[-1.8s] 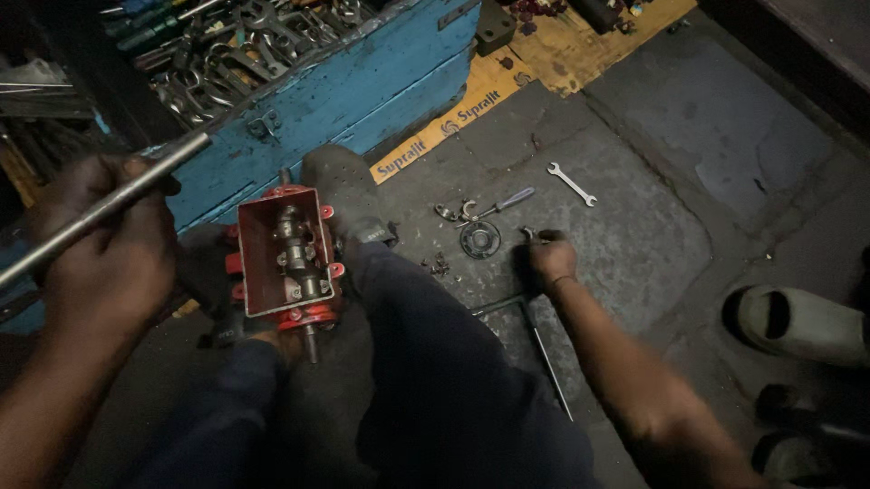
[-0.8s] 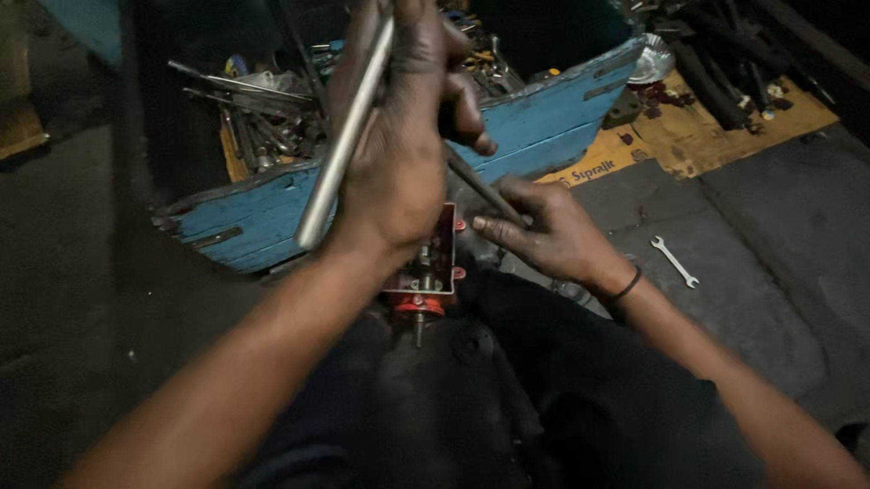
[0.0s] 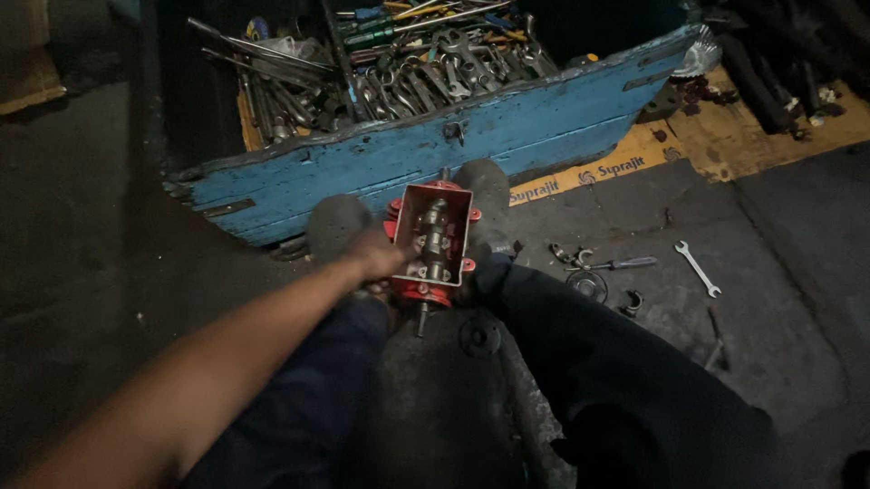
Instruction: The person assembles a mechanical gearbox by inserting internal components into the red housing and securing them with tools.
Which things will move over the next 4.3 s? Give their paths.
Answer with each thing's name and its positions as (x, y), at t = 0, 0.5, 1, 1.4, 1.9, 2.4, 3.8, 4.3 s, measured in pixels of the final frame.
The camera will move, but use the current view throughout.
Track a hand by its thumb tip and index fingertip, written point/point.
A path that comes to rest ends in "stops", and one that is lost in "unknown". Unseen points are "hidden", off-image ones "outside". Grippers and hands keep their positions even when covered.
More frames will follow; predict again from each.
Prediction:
red gearbox housing with crankshaft: (432, 242) (437, 235) (404, 267) (388, 331) (395, 348) (397, 331) (396, 336) (429, 352)
large T-handle socket wrench: (540, 324) (621, 482) (621, 482) (621, 482) (621, 482) (621, 482) (621, 482) hidden
left hand: (422, 247)/(401, 258) (421, 237)/(395, 253) (382, 284)/(359, 277) (369, 353)/(340, 337) (372, 333)/(354, 315) (366, 305)/(359, 296) (381, 308)/(353, 320) (410, 316)/(398, 304)
right hand: (677, 338)/(674, 341) (678, 331)/(675, 331) (747, 239)/(739, 235) (468, 244)/(487, 224) (427, 284)/(423, 304) (475, 212)/(465, 243) (458, 283)/(453, 278) (438, 322)/(465, 293)

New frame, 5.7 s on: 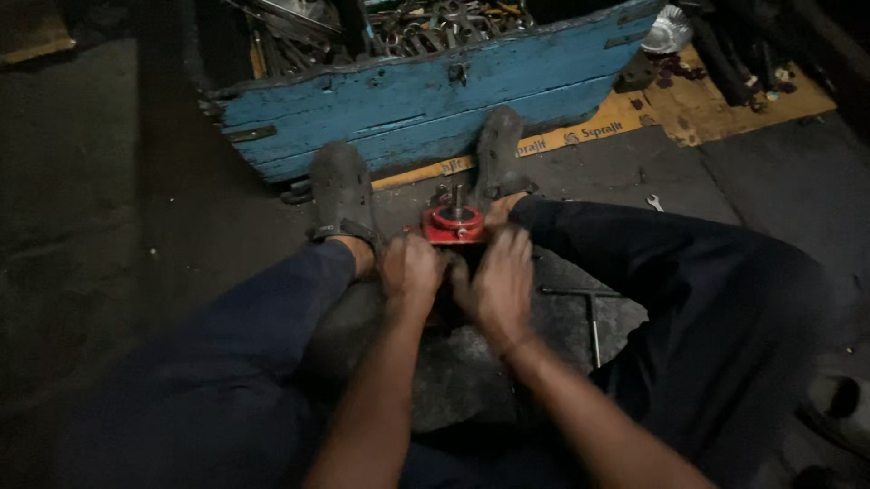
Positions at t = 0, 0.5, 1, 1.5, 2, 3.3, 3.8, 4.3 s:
red gearbox housing with crankshaft: (454, 258) (446, 244) (440, 243) (438, 239) (447, 239) (455, 242) (459, 239) (450, 243)
left hand: (434, 252)/(422, 253) (420, 224)/(414, 226) (417, 225)/(409, 233) (415, 224)/(408, 232) (425, 221)/(416, 226) (431, 216)/(426, 213) (438, 212)/(427, 205) (425, 217)/(421, 217)
right hand: (463, 268)/(490, 233) (435, 281)/(440, 225) (422, 281)/(422, 230) (422, 272)/(418, 222) (434, 254)/(426, 222) (445, 216)/(451, 206) (451, 214)/(456, 204) (453, 227)/(454, 222)

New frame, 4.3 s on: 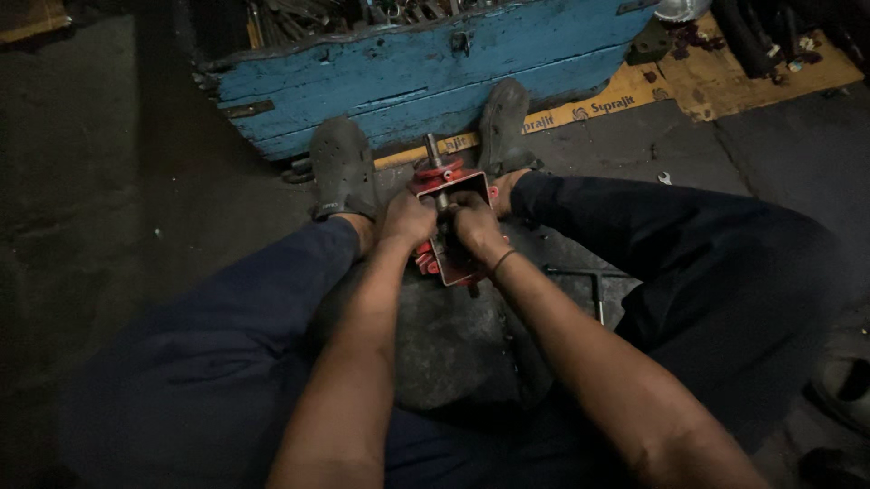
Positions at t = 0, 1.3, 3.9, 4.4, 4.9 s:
red gearbox housing with crankshaft: (453, 224) (449, 225) (447, 188) (447, 222) (443, 223)
left hand: (427, 196)/(422, 197) (427, 197)/(420, 187) (429, 173)/(432, 175) (413, 192)/(408, 191) (410, 188)/(403, 191)
right hand: (456, 207)/(456, 202) (439, 205)/(447, 201) unknown

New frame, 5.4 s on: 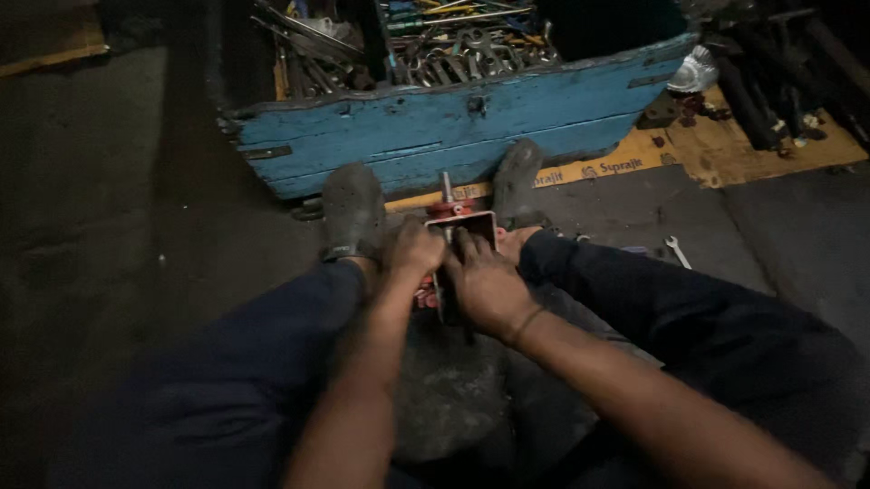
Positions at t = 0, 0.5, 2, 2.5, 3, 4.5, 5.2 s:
red gearbox housing with crankshaft: (457, 258) (463, 266) (453, 259) (470, 268) (477, 279) (451, 270) (441, 264)
left hand: (431, 234)/(419, 232) (437, 245)/(430, 244) (423, 240)/(419, 244) (445, 250)/(436, 235) (456, 255)/(441, 249) (422, 237)/(409, 246) (403, 233)/(393, 236)
right hand: (461, 285)/(446, 246) (437, 279)/(441, 248) (450, 301)/(434, 267) (463, 319)/(458, 273) (458, 328)/(460, 278) (480, 248)/(480, 241) (487, 249)/(493, 250)

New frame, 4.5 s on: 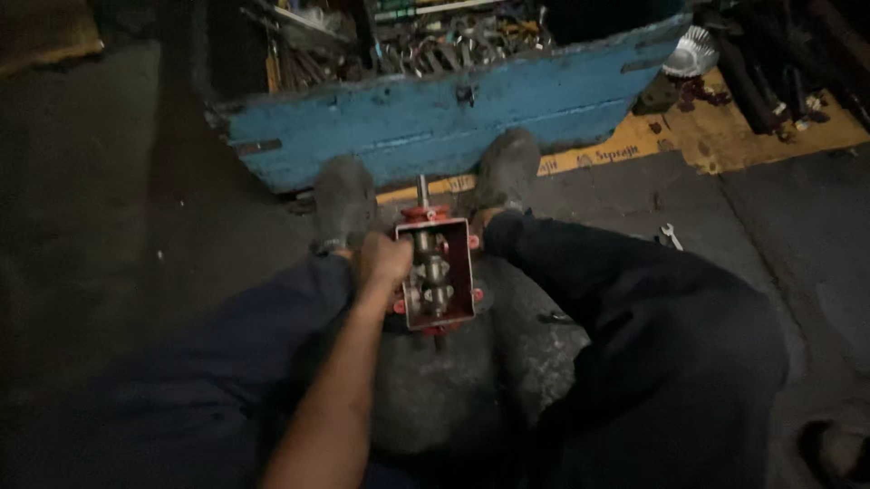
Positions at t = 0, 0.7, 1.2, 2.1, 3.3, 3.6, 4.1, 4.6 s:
red gearbox housing with crankshaft: (435, 273) (426, 267) (423, 254) (428, 262) (441, 259) (447, 258) (444, 253) (451, 263)
large T-handle socket wrench: hidden hidden (572, 246) (555, 229) (595, 291) (570, 307) (534, 297) (608, 273)
left hand: (404, 240)/(393, 250) (386, 237)/(377, 239) (381, 237)/(379, 244) (387, 235)/(384, 219) (403, 239)/(398, 247) (404, 234)/(397, 241) (406, 232)/(400, 236) (414, 230)/(403, 225)
right hand: (470, 247)/(471, 240) (478, 248)/(484, 249) (567, 197)/(556, 236) (623, 196)/(582, 210) (660, 246)/(611, 287) (606, 258)/(581, 304) (581, 256)/(556, 302) (673, 233)/(624, 275)

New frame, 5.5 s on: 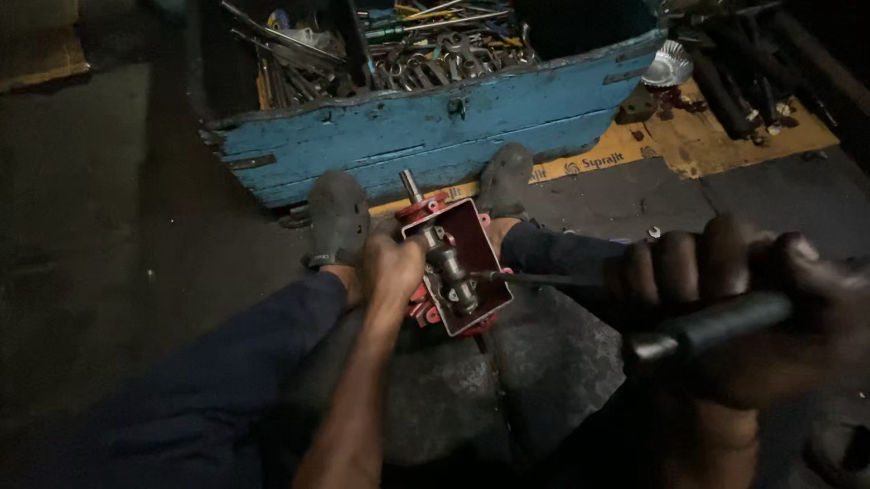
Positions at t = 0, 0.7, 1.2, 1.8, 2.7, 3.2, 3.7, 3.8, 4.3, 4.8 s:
red gearbox housing with crankshaft: (455, 268) (451, 259) (451, 253) (445, 271) (439, 264) (451, 277) (446, 245) (451, 252) (470, 263) (464, 264)
large T-handle socket wrench: (707, 312) (666, 285) (607, 256) hidden hidden hidden hidden hidden hidden hidden
left hand: (418, 237)/(403, 221) (416, 227)/(407, 208) (408, 233)/(401, 218) (409, 242)/(400, 240) (402, 235)/(399, 194) (410, 239)/(410, 198) (370, 240)/(390, 227) (364, 247)/(387, 237) (371, 230)/(410, 233) (390, 222)/(418, 218)
right hand: (797, 239)/(726, 300) (736, 236)/(681, 283) (671, 225)/(633, 267) (464, 261)/(459, 254) (483, 252)/(490, 251) (500, 243)/(460, 259) (531, 227)/(502, 230) (538, 227)/(519, 228) (550, 233)/(556, 225) (554, 218)/(549, 225)

